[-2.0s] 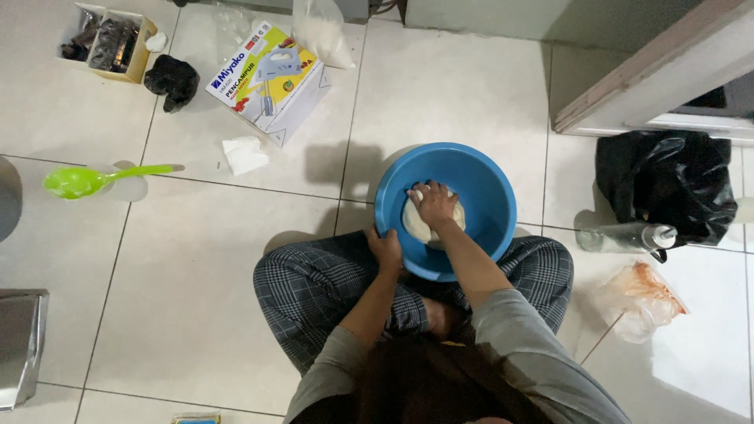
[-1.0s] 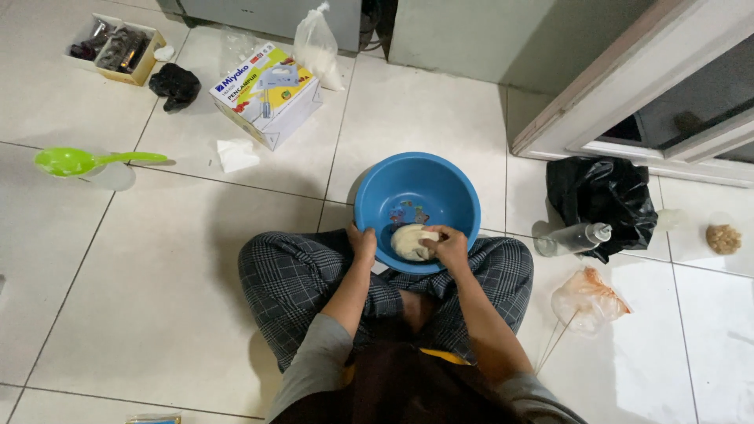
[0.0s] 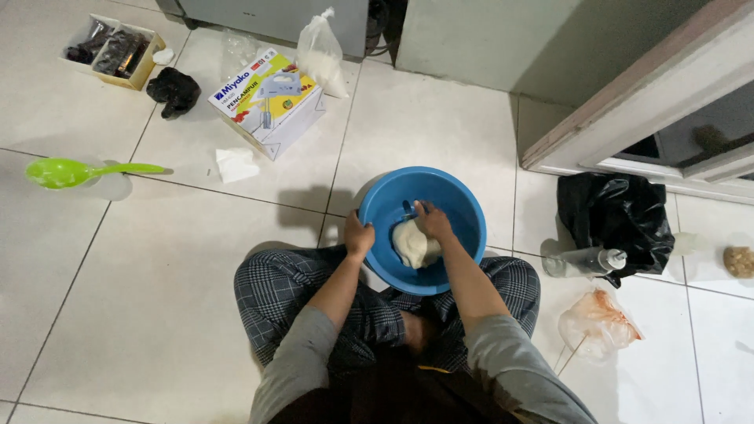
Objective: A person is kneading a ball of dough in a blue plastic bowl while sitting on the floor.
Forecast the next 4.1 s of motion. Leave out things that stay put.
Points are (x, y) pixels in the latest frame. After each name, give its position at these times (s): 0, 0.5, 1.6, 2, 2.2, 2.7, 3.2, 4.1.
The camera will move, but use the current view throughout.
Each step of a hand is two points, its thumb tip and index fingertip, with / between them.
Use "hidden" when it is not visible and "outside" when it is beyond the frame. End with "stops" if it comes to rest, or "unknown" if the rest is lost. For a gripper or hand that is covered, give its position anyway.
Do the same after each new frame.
ball of white dough: (416, 243) (405, 253) (408, 236) (409, 230) (409, 229) (413, 243) (408, 262) (410, 239)
right hand: (414, 200)/(423, 203) (387, 244)/(401, 236) (381, 211)/(391, 211) (384, 205)/(394, 199) (386, 205)/(398, 198) (391, 219)/(403, 213) (389, 268)/(397, 244) (421, 242)/(431, 231)

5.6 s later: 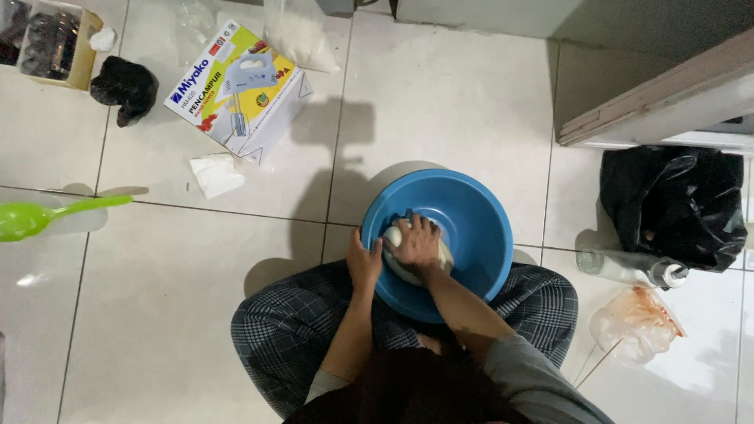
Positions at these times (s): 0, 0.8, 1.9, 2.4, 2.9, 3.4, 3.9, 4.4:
ball of white dough: (416, 251) (419, 237) (419, 270) (449, 244) (429, 247) (434, 240) (436, 224) (431, 224)
blue plastic bowl: (437, 245) (438, 242) (441, 231) (431, 227) (435, 235) (436, 235) (440, 243) (434, 238)
right hand: (386, 242)/(397, 224) (390, 212)/(406, 198) (414, 274)/(425, 257) (467, 240)/(490, 234) (445, 238)/(433, 208) (403, 227)/(420, 204) (404, 198)/(418, 199) (403, 196)/(413, 196)

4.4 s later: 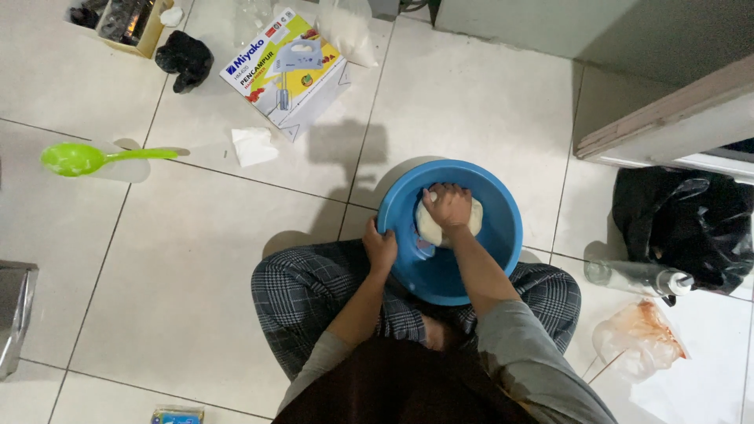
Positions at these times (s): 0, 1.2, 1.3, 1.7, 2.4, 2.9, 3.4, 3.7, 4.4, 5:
ball of white dough: (448, 219) (443, 251) (443, 247) (443, 236) (446, 228) (452, 242) (455, 245) (443, 236) (435, 250) (436, 256)
right hand: (424, 190)/(433, 192) (406, 252)/(419, 238) (404, 242)/(425, 235) (407, 214)/(421, 216) (415, 198)/(423, 205) (416, 224)/(437, 228) (500, 217)/(487, 227) (448, 218)/(460, 218) (423, 245)/(424, 230) (400, 250)/(412, 236)

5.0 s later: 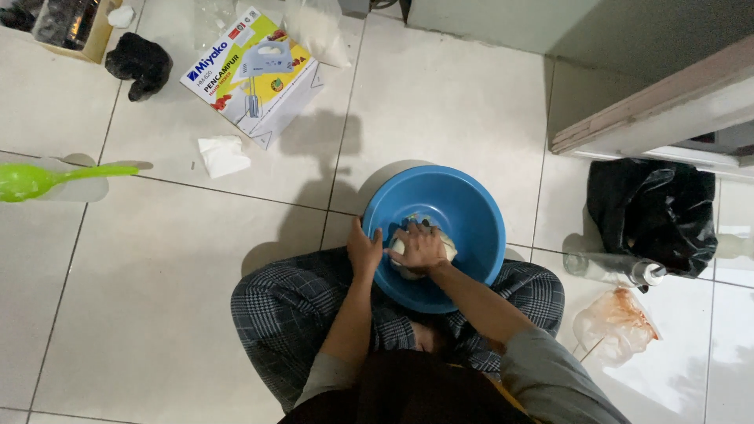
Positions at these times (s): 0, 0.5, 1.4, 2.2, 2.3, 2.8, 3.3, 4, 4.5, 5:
ball of white dough: (423, 252) (421, 232) (430, 237) (432, 268) (437, 259) (426, 248) (413, 266) (416, 254) (422, 237) (426, 232)
blue plastic bowl: (434, 239) (434, 239) (441, 227) (434, 221) (434, 220) (436, 228) (437, 232) (438, 239) stops
left hand: (378, 229)/(364, 220) (371, 239)/(363, 222) (378, 224)/(362, 208) (372, 222)/(359, 205) (372, 224)/(361, 207) (377, 231)/(359, 213) (378, 235)/(361, 218) (383, 237)/(370, 226) (378, 247)/(369, 229) (377, 251)/(369, 233)
right hand: (387, 248)/(397, 233) (391, 206)/(404, 204) (404, 219)/(409, 207) (432, 267)/(444, 256) (444, 250)/(456, 247) (451, 237)/(453, 231) (405, 255)/(408, 241) (388, 243)/(400, 232) (403, 211)/(415, 203) (413, 201)/(420, 200)

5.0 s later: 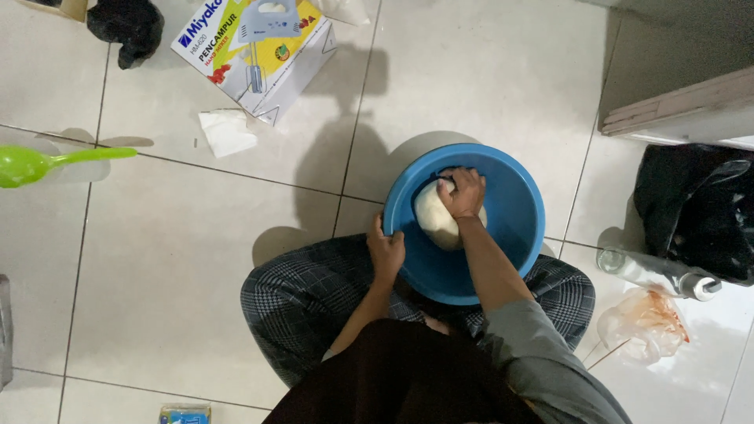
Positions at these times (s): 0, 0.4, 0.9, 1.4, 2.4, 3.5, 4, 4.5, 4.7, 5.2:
ball of white dough: (448, 213) (445, 216) (431, 230) (476, 215) (446, 246) (446, 224) (453, 209) (453, 211) (453, 217) (450, 229)
blue plastic bowl: (464, 224) (465, 219) (463, 206) (457, 201) (455, 212) (458, 213) (460, 212) (466, 211) (466, 215) (458, 208)
left hand: (394, 232)/(386, 212) (399, 219)/(384, 197) (395, 208)/(386, 190) (391, 205)/(376, 186) (390, 215)/(372, 196) (394, 218)/(380, 201) (394, 219)/(377, 201) (400, 217)/(391, 200) (396, 217)/(389, 198) (393, 211)/(368, 194)
right hand: (435, 179)/(443, 178) (428, 183)/(446, 181) (424, 233)/(445, 215) (482, 216)/(504, 218) (430, 221)/(438, 224) (415, 199)/(431, 193) (423, 169)/(441, 165) (434, 170)/(443, 159) (435, 181)/(445, 166) (416, 219)/(428, 202)

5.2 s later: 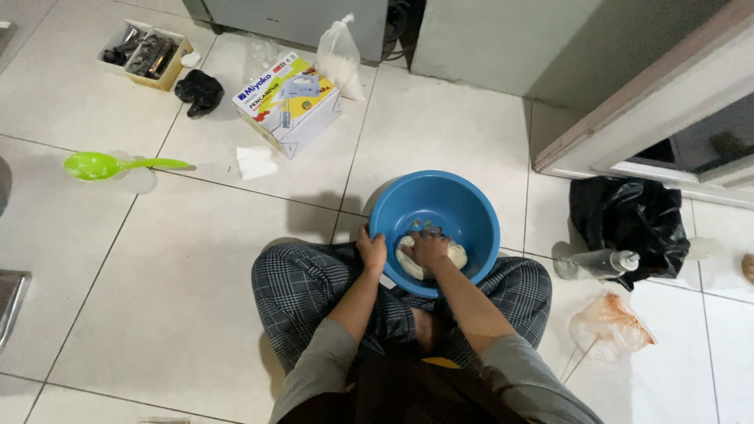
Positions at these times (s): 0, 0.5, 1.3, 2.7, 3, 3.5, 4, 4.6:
ball of white dough: (430, 256) (425, 265) (431, 229) (420, 250) (422, 238) (424, 240) (423, 253) (425, 268)
left hand: (383, 233)/(363, 225) (374, 235)/(362, 224) (375, 232)/(359, 222) (379, 243)/(371, 233) (379, 247)/(373, 235) (381, 254)/(375, 244) (381, 249)/(374, 238) (381, 243)/(378, 236)
right hand: (402, 246)/(411, 236) (420, 274)/(422, 262) (446, 234)/(453, 210) (393, 237)/(405, 230) (403, 220)/(405, 217) (413, 216)/(413, 210) (409, 232)/(419, 228) (424, 278)/(424, 254)

